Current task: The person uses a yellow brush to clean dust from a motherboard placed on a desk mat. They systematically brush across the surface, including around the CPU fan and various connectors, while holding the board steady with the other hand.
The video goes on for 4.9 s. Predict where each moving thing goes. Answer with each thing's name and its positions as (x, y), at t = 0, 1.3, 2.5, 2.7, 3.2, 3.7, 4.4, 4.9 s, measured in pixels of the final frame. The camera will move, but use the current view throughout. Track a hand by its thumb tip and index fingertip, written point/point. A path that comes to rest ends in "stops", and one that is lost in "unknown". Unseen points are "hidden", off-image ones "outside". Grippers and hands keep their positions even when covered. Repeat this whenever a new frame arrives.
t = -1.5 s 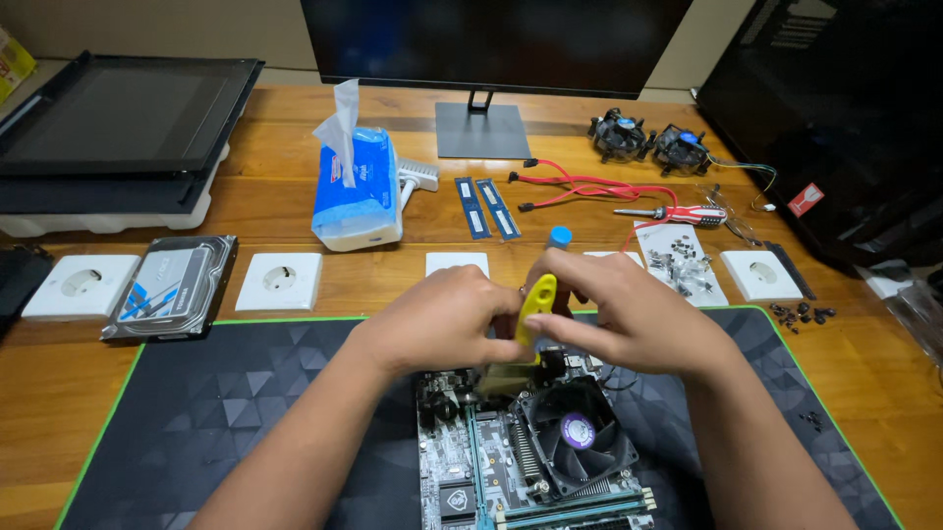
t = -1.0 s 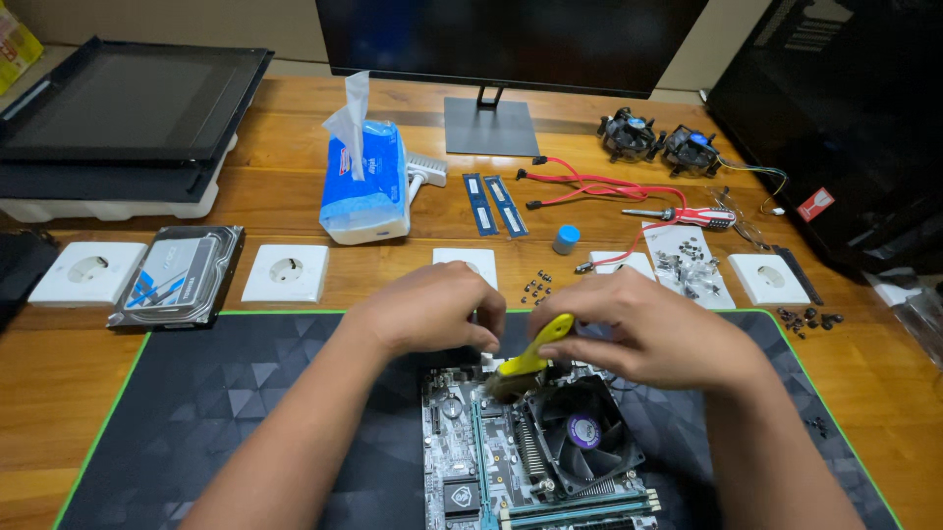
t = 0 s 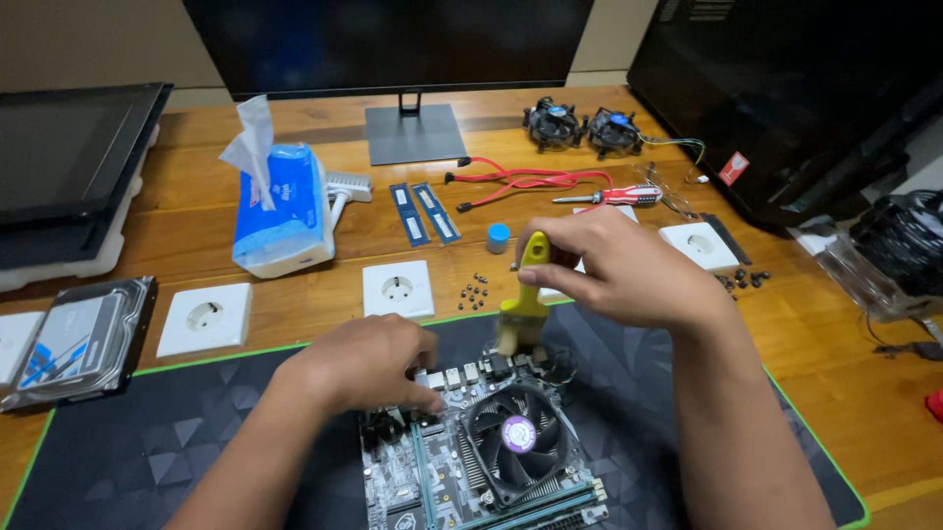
yellow-handled brush: (528, 294) (740, 372) (776, 395) (730, 405) (712, 406) (706, 424) (731, 421) (714, 428)
motherboard with CPU fan: (474, 445) (548, 414) (532, 428) stops
left hand: (434, 399)/(421, 376) (563, 315)/(576, 298) (482, 497)/(487, 374) (482, 501)/(487, 377) (482, 498)/(488, 380) (482, 500)/(488, 384) (474, 494)/(482, 385) (475, 493)/(483, 384)
right hand: (518, 272)/(537, 278) (753, 338)/(730, 335) (762, 377)/(768, 373) (703, 406)/(731, 403) (699, 386)/(692, 388) (688, 409)/(689, 407) (716, 402)/(708, 406) (698, 413)/(691, 410)

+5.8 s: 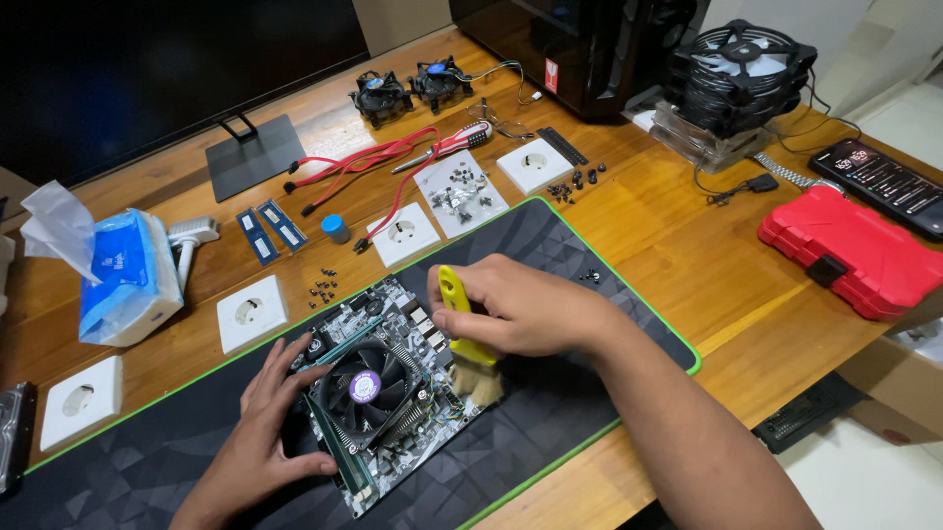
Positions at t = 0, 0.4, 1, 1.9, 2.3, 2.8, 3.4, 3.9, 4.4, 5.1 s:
right hand: (433, 319)/(448, 320) (425, 322)/(441, 329) (430, 305)/(442, 311) (438, 345)/(449, 325) (440, 353)/(450, 331) (434, 363)/(449, 339) (435, 358)/(454, 337) (448, 334)/(471, 313) (431, 337)/(448, 317) (449, 330)/(451, 324)

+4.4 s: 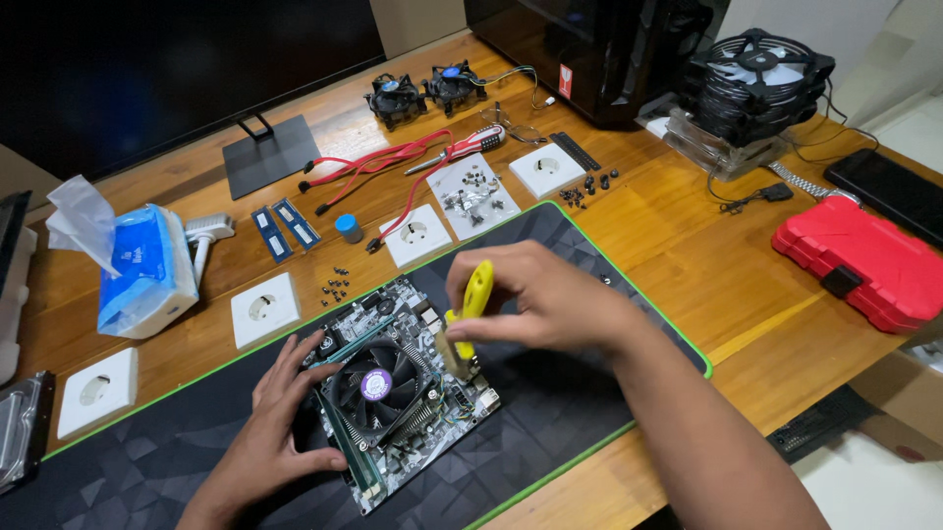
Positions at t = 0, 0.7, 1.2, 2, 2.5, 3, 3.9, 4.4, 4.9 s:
yellow-handled brush: (467, 321) (488, 322) (476, 337) (471, 329) (421, 306) (436, 333) (480, 318) (447, 295) (420, 334)
right hand: (447, 335)/(463, 316) (464, 329)/(466, 323) (458, 340)/(466, 335) (451, 335)/(463, 337) (419, 311)/(420, 297) (420, 337)/(426, 325) (468, 312)/(464, 312) (438, 297)/(446, 282) (409, 346)/(416, 326)

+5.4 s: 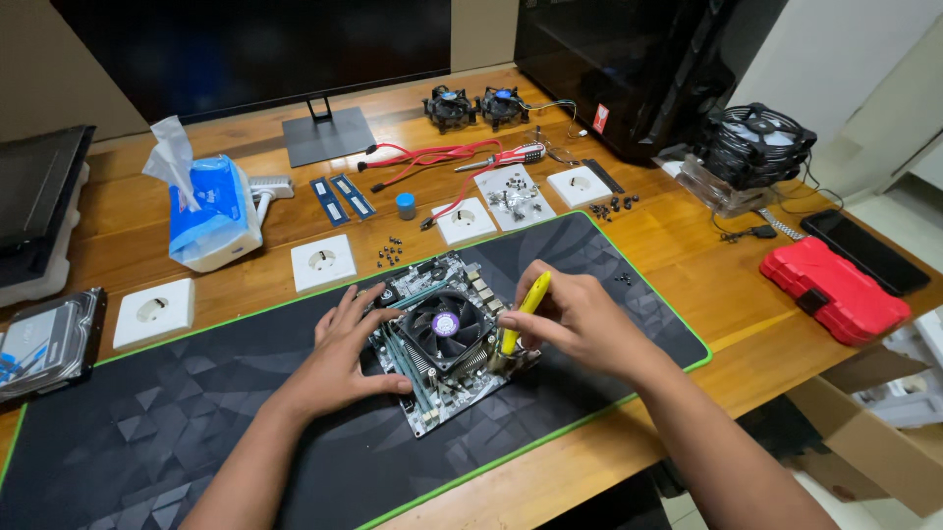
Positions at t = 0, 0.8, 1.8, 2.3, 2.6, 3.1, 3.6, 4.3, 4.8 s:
yellow-handled brush: (519, 321) (545, 297) (540, 336) (547, 352) (544, 327) (535, 364) (526, 373) (526, 395) (531, 391)
right hand: (503, 322)/(516, 313) (552, 294)/(542, 279) (539, 347)/(538, 323) (542, 345)/(541, 334) (541, 323)/(542, 313) (527, 367)/(531, 348) (524, 377)/(539, 367) (520, 410)/(544, 400) (533, 392)/(547, 396)

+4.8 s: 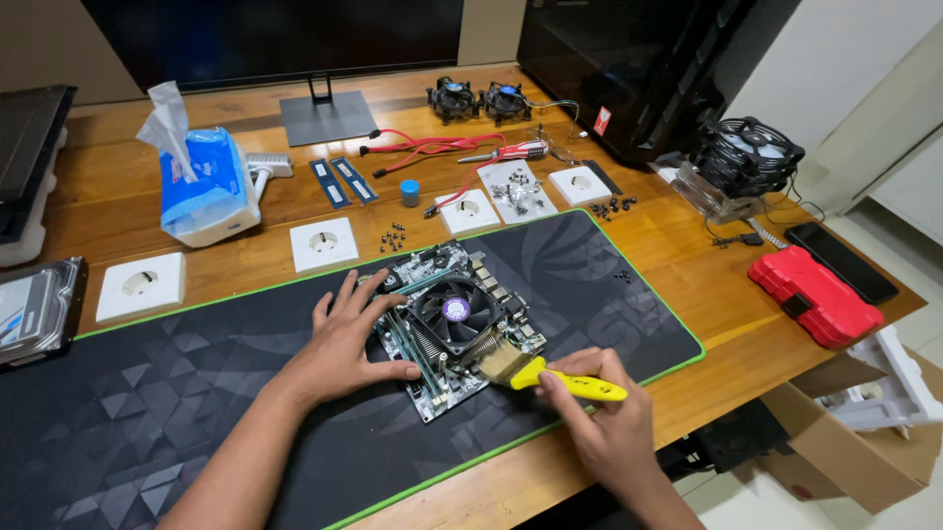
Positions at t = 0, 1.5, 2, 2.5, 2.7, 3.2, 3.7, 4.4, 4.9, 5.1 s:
yellow-handled brush: (545, 377) (531, 376) (533, 366) (542, 363) (554, 357) (532, 389) (515, 401) (499, 384) (457, 374) (465, 353)
right hand: (547, 377)/(560, 382) (518, 403)/(535, 384) (532, 377)/(544, 358) (545, 362)/(557, 366) (562, 356)/(574, 362) (526, 396)/(541, 390) (513, 404)/(527, 404) (485, 394)/(514, 388) (445, 396)/(478, 377) (456, 369)/(481, 356)

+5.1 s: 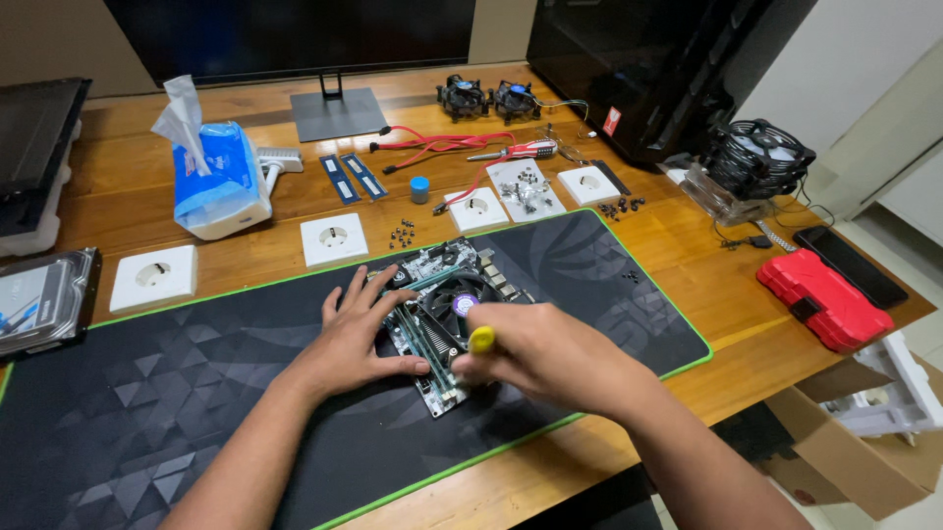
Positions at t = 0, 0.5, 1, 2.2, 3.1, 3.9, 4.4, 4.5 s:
yellow-handled brush: (476, 350) (484, 351) (488, 360) (477, 393) (423, 325) (403, 354) (419, 320) (394, 308)
left hand: (431, 371)/(417, 299) (431, 377)/(418, 297) (417, 381)/(417, 282) (411, 363)/(398, 281) (410, 359)/(393, 276) (398, 339)/(384, 273) (393, 338)/(383, 271) (392, 333)/(382, 272)
right hand: (467, 366)/(492, 354) (486, 342)/(485, 346) (486, 345)/(490, 354) (476, 385)/(481, 384) (412, 309)/(420, 309) (392, 366)/(399, 357) (405, 324)/(413, 317) (387, 311)/(390, 306)

